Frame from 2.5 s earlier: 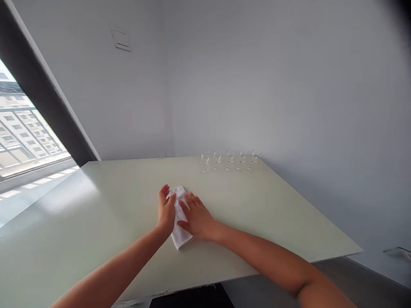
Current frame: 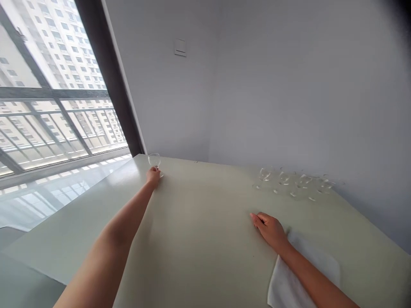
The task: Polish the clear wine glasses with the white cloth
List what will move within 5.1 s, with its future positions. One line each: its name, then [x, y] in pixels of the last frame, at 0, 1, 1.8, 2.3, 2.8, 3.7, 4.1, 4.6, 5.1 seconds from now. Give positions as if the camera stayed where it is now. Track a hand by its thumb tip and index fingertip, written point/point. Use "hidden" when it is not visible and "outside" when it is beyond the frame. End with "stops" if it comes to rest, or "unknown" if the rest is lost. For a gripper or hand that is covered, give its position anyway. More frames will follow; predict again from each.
clear wine glass: [263, 177] [233, 183] [144, 169] stops
clear wine glass: [282, 181] [282, 181] [282, 181] [282, 181] [282, 179] [154, 187] [130, 183] stops
clear wine glass: [301, 184] [301, 184] [301, 184] [301, 184] [301, 184] [301, 184] [301, 184] [305, 186] [269, 187]
left hand: [158, 169]/[155, 168] [212, 197]/[213, 193] [153, 174]/[152, 175] [152, 175]/[150, 175] unknown
right hand: [251, 214]/[258, 229] [228, 195]/[225, 193] [233, 214]/[229, 216] [257, 202]/[255, 201] [272, 187]/[274, 185] [227, 216]/[224, 209] [271, 207]/[269, 205] [295, 196]/[301, 191] [260, 193]/[262, 192]

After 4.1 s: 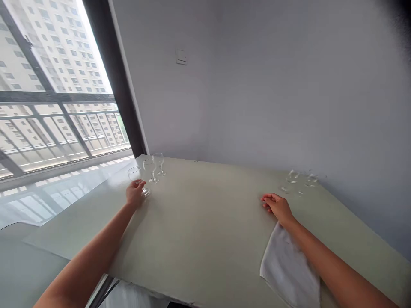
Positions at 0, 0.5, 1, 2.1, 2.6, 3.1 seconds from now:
clear wine glass: [291, 180] [294, 180] [262, 181] [121, 194] [126, 189] [126, 188]
right hand: [264, 199]/[263, 197] [287, 189]/[291, 185] [255, 187]/[257, 186] [274, 207]/[273, 205] [313, 207]/[315, 204] [298, 187]/[304, 185]

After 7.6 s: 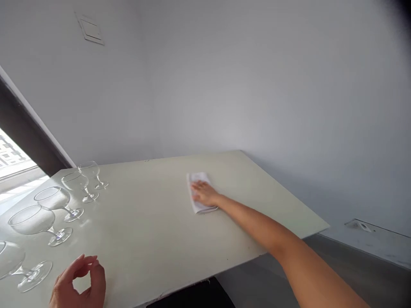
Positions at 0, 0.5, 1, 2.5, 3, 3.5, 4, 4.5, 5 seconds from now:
white cloth: [202, 192] [240, 225] [249, 191] [184, 216] [198, 193] [185, 207] [185, 218] stops
clear wine glass: [92, 175] [92, 175] [92, 175] [112, 172] [162, 186] [170, 195] [178, 203] [176, 208] [176, 210]
right hand: [192, 198]/[192, 187] [232, 231]/[225, 212] [239, 187]/[240, 183] [179, 224]/[183, 218] [202, 179]/[197, 183] [190, 197]/[182, 188] [183, 208]/[178, 206] [185, 217]/[182, 214] [189, 217]/[187, 216]

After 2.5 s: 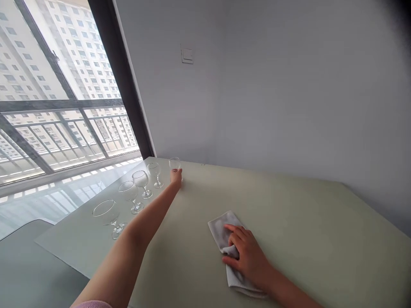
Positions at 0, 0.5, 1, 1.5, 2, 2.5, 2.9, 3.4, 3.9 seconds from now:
white cloth: [232, 250] [259, 230] [242, 248] [237, 261] [238, 259] [243, 263] [244, 257] [242, 257] [245, 249]
clear wine glass: [175, 168] [216, 200] [222, 216] [234, 237] [231, 245] [231, 250] [238, 239] [236, 236] [237, 245]
left hand: [185, 169]/[184, 169] [213, 205]/[210, 203] [218, 218]/[213, 218] [219, 227]/[228, 220] [224, 244]/[229, 235] [225, 247]/[221, 253] [226, 236]/[227, 226] [223, 231]/[227, 225] [227, 246]/[221, 250]
right hand: [225, 256]/[230, 250] [270, 213]/[260, 214] [253, 240]/[241, 217] [238, 246]/[230, 235] [238, 260]/[233, 252] [244, 266]/[240, 259] [243, 253]/[236, 242] [241, 246]/[234, 235] [249, 260]/[243, 254]

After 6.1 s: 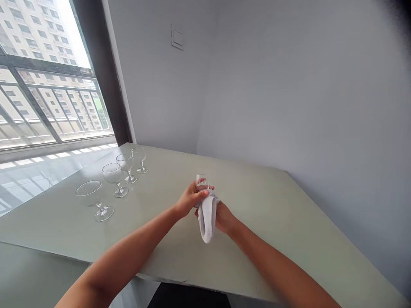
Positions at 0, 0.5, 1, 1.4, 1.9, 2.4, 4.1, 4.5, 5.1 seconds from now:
white cloth: [207, 217] [219, 203] [204, 207] [220, 198] [195, 218] [196, 217] [218, 216] [226, 213] [246, 194]
clear wine glass: [202, 187] [193, 184] [195, 179] [199, 163] [215, 163] [283, 173] [286, 174] stops
clear wine glass: [139, 158] [139, 158] [139, 158] [139, 158] [139, 158] [139, 158] [138, 164] [138, 161] [206, 174]
left hand: [208, 190]/[205, 179] [196, 181]/[190, 175] [198, 179]/[196, 179] [200, 166]/[201, 165] [217, 173]/[207, 162] [202, 198]/[204, 192] [154, 168]/[149, 166] [149, 160]/[144, 160] [205, 182]/[205, 182]
right hand: [205, 201]/[199, 204] [217, 194]/[216, 198] [209, 206]/[203, 203] [216, 188]/[215, 192] [221, 189]/[219, 186] [270, 178]/[270, 180] [222, 205]/[224, 208] [232, 198]/[229, 199] [250, 187]/[252, 188]

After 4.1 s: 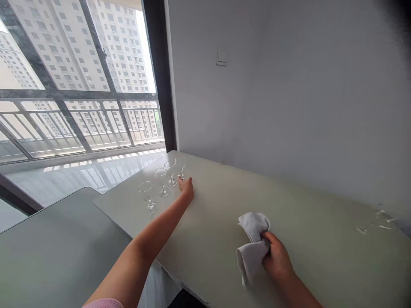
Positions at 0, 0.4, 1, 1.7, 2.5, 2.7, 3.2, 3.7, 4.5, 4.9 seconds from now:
white cloth: [253, 244] [264, 244] [295, 229] [257, 228] [277, 227] [272, 222] [269, 229] [264, 241] [276, 246] [269, 249]
clear wine glass: [180, 169] [181, 166] [244, 191] [254, 215] [263, 214] [262, 212] [261, 212] [261, 226] [274, 226] [258, 235]
left hand: [193, 176]/[188, 172] [189, 167]/[185, 166] [240, 200]/[241, 200] [243, 211]/[247, 207] [246, 214]/[249, 209] [244, 212]/[249, 207] [237, 210]/[248, 206] [250, 225]/[254, 219] [250, 220]/[259, 213] [250, 233]/[245, 240]
right hand: [260, 231]/[263, 236] [274, 226]/[271, 227] [304, 221]/[308, 223] [264, 226]/[254, 220] [307, 220]/[307, 214] [297, 216]/[298, 215] [282, 213]/[279, 215] [264, 246]/[256, 232] [277, 233]/[270, 231] [266, 259]/[265, 257]

